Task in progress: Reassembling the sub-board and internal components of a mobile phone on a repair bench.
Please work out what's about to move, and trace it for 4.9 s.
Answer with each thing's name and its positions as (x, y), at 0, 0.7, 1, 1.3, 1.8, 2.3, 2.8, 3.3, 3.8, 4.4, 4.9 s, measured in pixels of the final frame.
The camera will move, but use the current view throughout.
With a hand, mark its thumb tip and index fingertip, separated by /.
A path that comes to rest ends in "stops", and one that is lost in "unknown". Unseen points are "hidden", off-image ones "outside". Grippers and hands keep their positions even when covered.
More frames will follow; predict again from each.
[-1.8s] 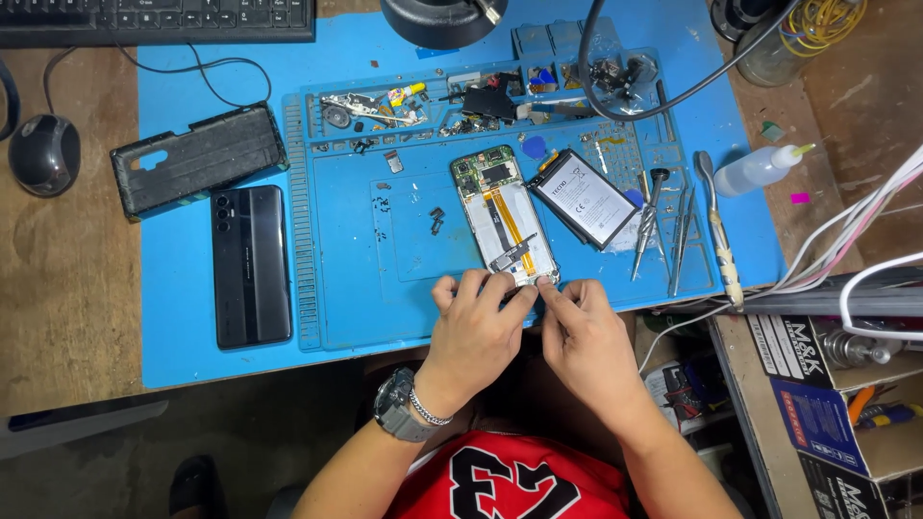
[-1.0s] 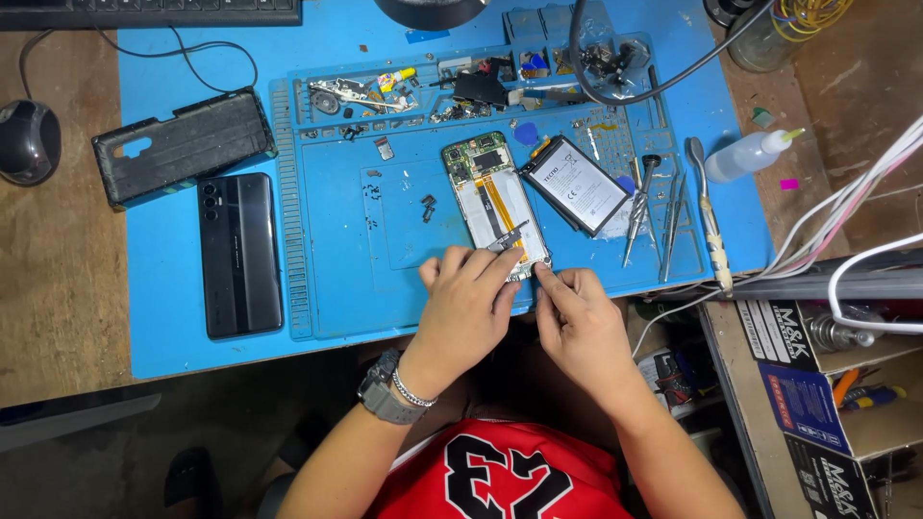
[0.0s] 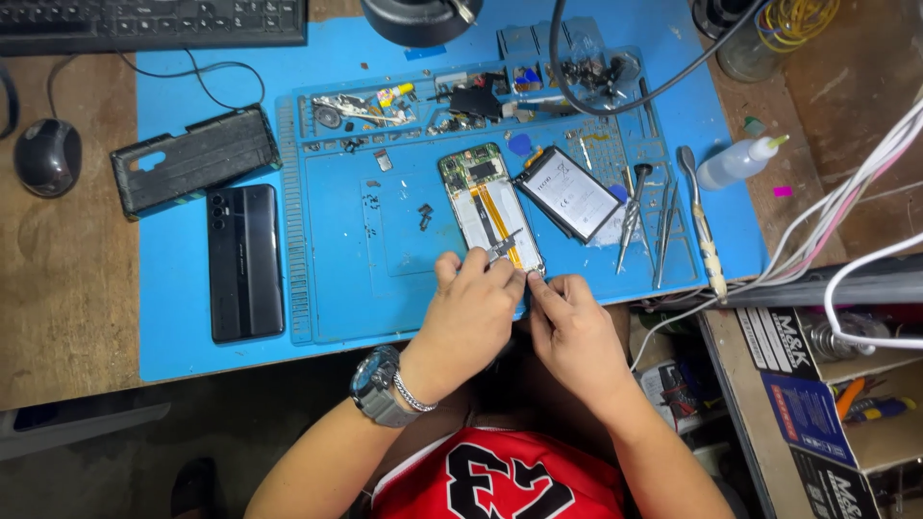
small black sub-board cover: (502, 248) (502, 248) (502, 248) (502, 248) (502, 248) (505, 248) (510, 243) (463, 260) (430, 260) (436, 290) (435, 294)
left hand: (512, 290)/(520, 279) (515, 305)/(523, 295) (530, 318)/(520, 274) (529, 324)/(516, 281) (525, 324)/(518, 285) (475, 264)/(478, 276) (491, 258)/(482, 268) (444, 280)/(448, 282) (413, 282)/(414, 283) (416, 298)/(422, 290) (431, 310)/(427, 295)
right hand: (539, 304)/(529, 278) (545, 326)/(529, 290) (519, 437)/(497, 381) (556, 293)/(537, 273) (558, 295)/(525, 271) (557, 301)/(528, 274) (559, 292)/(528, 266) (554, 301)/(526, 275) stops

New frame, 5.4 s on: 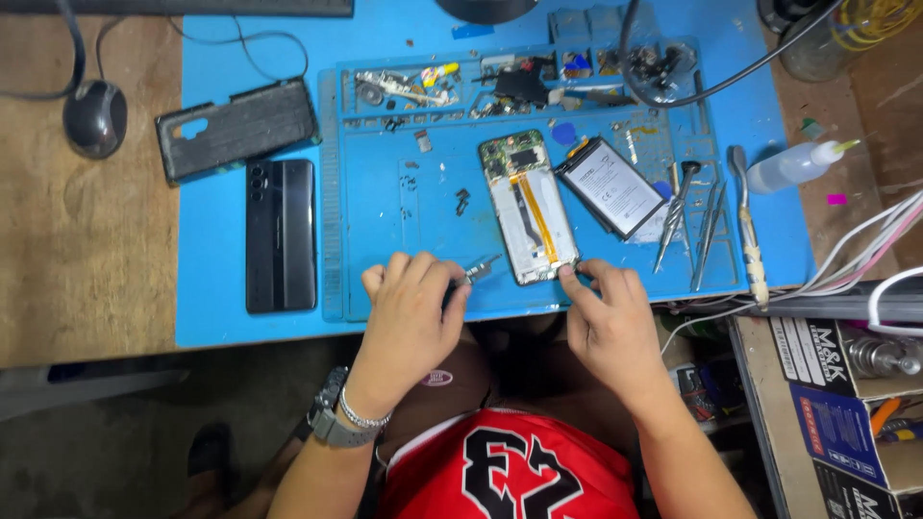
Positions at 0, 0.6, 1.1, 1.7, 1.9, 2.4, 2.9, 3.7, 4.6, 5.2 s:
small black sub-board cover: (477, 270) (557, 271) (557, 272) (537, 312) (548, 310) (546, 271) (545, 276) (544, 277) (538, 276) (536, 277)
left hand: (467, 294)/(462, 282) (543, 283)/(536, 270) (539, 286)/(532, 273) (545, 347)/(541, 326) (532, 324)/(530, 308) (520, 283)/(519, 281) (532, 287)/(530, 289) (526, 287)/(528, 289) (511, 291)/(517, 289) (511, 288)/(516, 284)
right hand: (585, 294)/(561, 275) (582, 292)/(580, 269) (581, 290)/(580, 270) (546, 336)/(549, 313) (562, 318)/(556, 298) (584, 285)/(592, 262) (579, 301)/(556, 271) (577, 307)/(551, 274) (579, 305)/(553, 270) (579, 303)/(548, 277)

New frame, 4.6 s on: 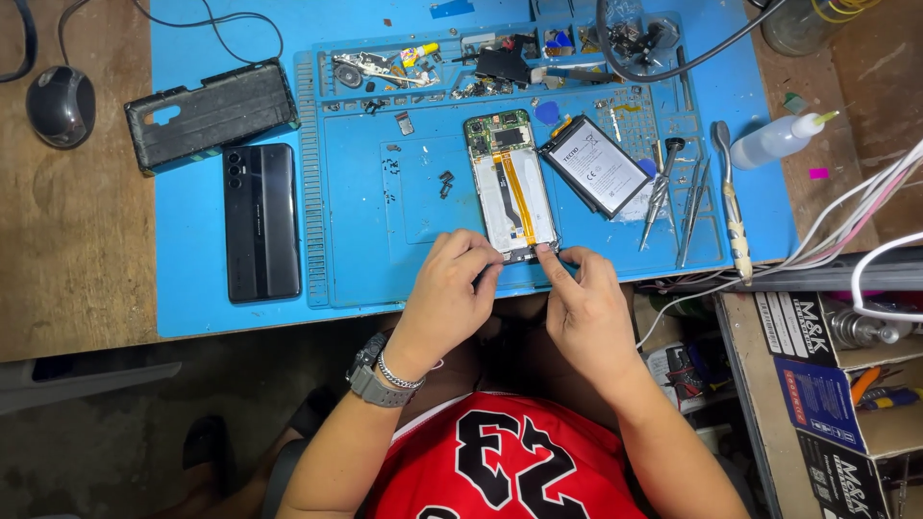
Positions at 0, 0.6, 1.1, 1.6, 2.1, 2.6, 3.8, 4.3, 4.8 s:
small black sub-board cover: (524, 254) (521, 254) (525, 254) (517, 245) (526, 278) (517, 252) (531, 254) stops
left hand: (496, 268)/(502, 266) (496, 265)/(500, 261) (498, 260)/(501, 264) (499, 270)/(498, 269) (512, 294)/(515, 276) (487, 265)/(487, 253) (511, 269)/(510, 255) stops
right hand: (565, 281)/(538, 247) (564, 279)/(534, 254) (564, 280)/(536, 251) (548, 287)/(548, 268) (543, 287)/(534, 286) (557, 269)/(557, 248) (558, 279)/(548, 262) (558, 280)/(542, 256) (558, 282)/(541, 251)

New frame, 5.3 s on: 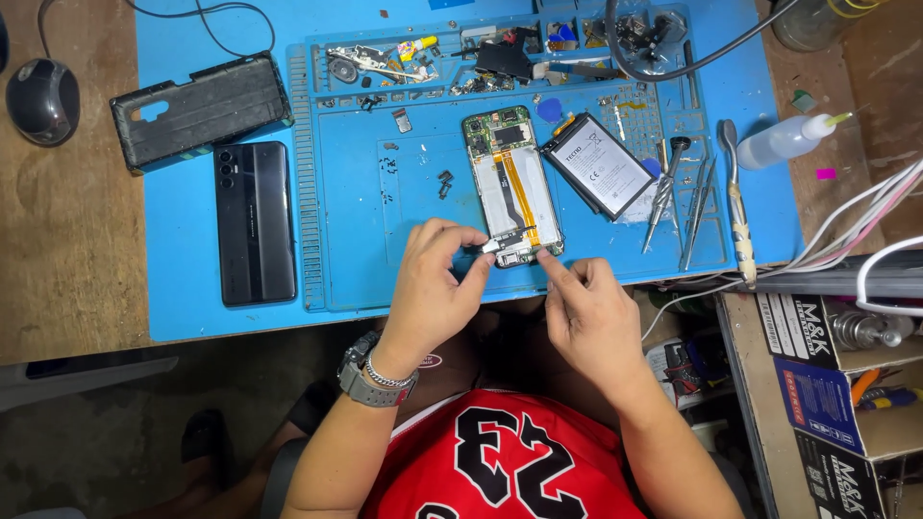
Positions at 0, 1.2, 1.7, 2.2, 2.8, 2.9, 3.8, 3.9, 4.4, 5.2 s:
small black sub-board cover: (508, 241) (526, 256) (526, 255) (524, 255) (521, 255) (522, 255) (533, 251) (533, 248) (510, 255) (510, 255)
left hand: (488, 258)/(487, 246) (504, 270)/(503, 257) (510, 273)/(510, 266) (505, 284)/(512, 263) (501, 299)/(499, 277) (512, 299)/(505, 269) (514, 300)/(512, 259) (515, 299)/(521, 253) (536, 304)/(525, 252) (554, 277)/(529, 258)
right hand: (558, 284)/(543, 254) (557, 288)/(530, 260) (556, 291)/(527, 260) (550, 280)/(533, 246) (549, 278)/(527, 248) (548, 279)/(527, 248) (546, 282)/(521, 255) (543, 283)/(525, 262) (619, 264)/(611, 246) (643, 210)/(700, 127)

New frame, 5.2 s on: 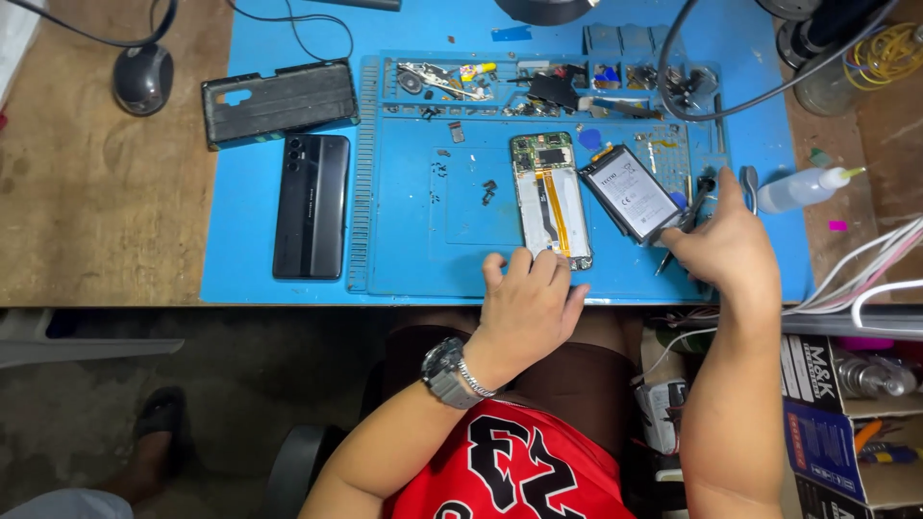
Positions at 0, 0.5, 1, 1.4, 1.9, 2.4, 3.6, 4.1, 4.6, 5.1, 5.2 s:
silver screwdriver with black cap: (689, 218) (690, 217) (602, 226) (584, 222) (553, 240) (551, 237) (640, 212) (566, 198) (496, 207) (636, 222) (669, 228)
left hand: (585, 287)/(563, 267) (580, 258)/(548, 270) (554, 296)/(530, 260) (553, 303)/(527, 272) (530, 314)/(516, 290) (112, 222)/(24, 242) (555, 335)/(531, 284) (550, 338)/(537, 283) (533, 341)/(535, 308) (542, 328)/(531, 288) (543, 327)/(531, 288)
right hand: (671, 236)/(728, 169) (672, 230)/(711, 179) (602, 240)/(619, 168) (568, 233)/(563, 223) (530, 253)/(541, 262) (531, 256)/(541, 263) (629, 229)/(636, 206) (552, 211)/(610, 158) (480, 221)/(526, 173) (619, 226)/(694, 187) (645, 232)/(727, 193)

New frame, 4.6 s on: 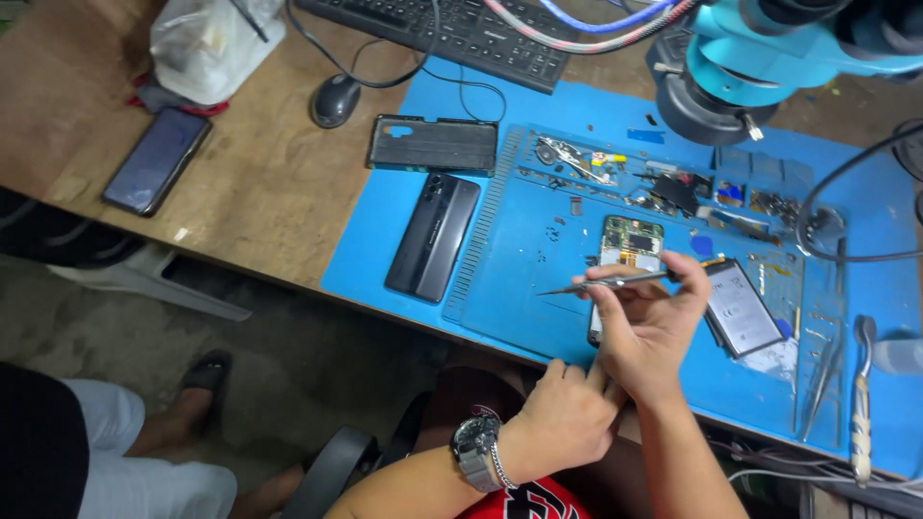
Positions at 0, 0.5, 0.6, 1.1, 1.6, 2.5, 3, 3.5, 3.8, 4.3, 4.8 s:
silver screwdriver with black cap: (617, 281) (747, 333) (783, 349) (744, 344) (766, 358) (654, 243) (644, 244) (723, 334) (709, 347) (710, 345) (717, 349)
left hand: (605, 419)/(615, 386) (619, 408)/(618, 366) (620, 408)/(618, 366) (620, 404)/(619, 366) (621, 407)/(619, 365) (620, 406)/(617, 364) (618, 404)/(614, 366) (624, 401)/(619, 366) (619, 396)/(618, 366) (620, 398)/(619, 366) (622, 390)/(606, 380)
right hand: (598, 289)/(659, 259) (727, 332)/(822, 317) (753, 346)/(859, 333) (722, 355)/(790, 320) (740, 354)/(838, 329) (642, 244)/(686, 219) (633, 243)/(678, 217) (715, 335)/(803, 319) (699, 349)/(781, 330) (701, 348)/(779, 326) (708, 351)/(779, 333)

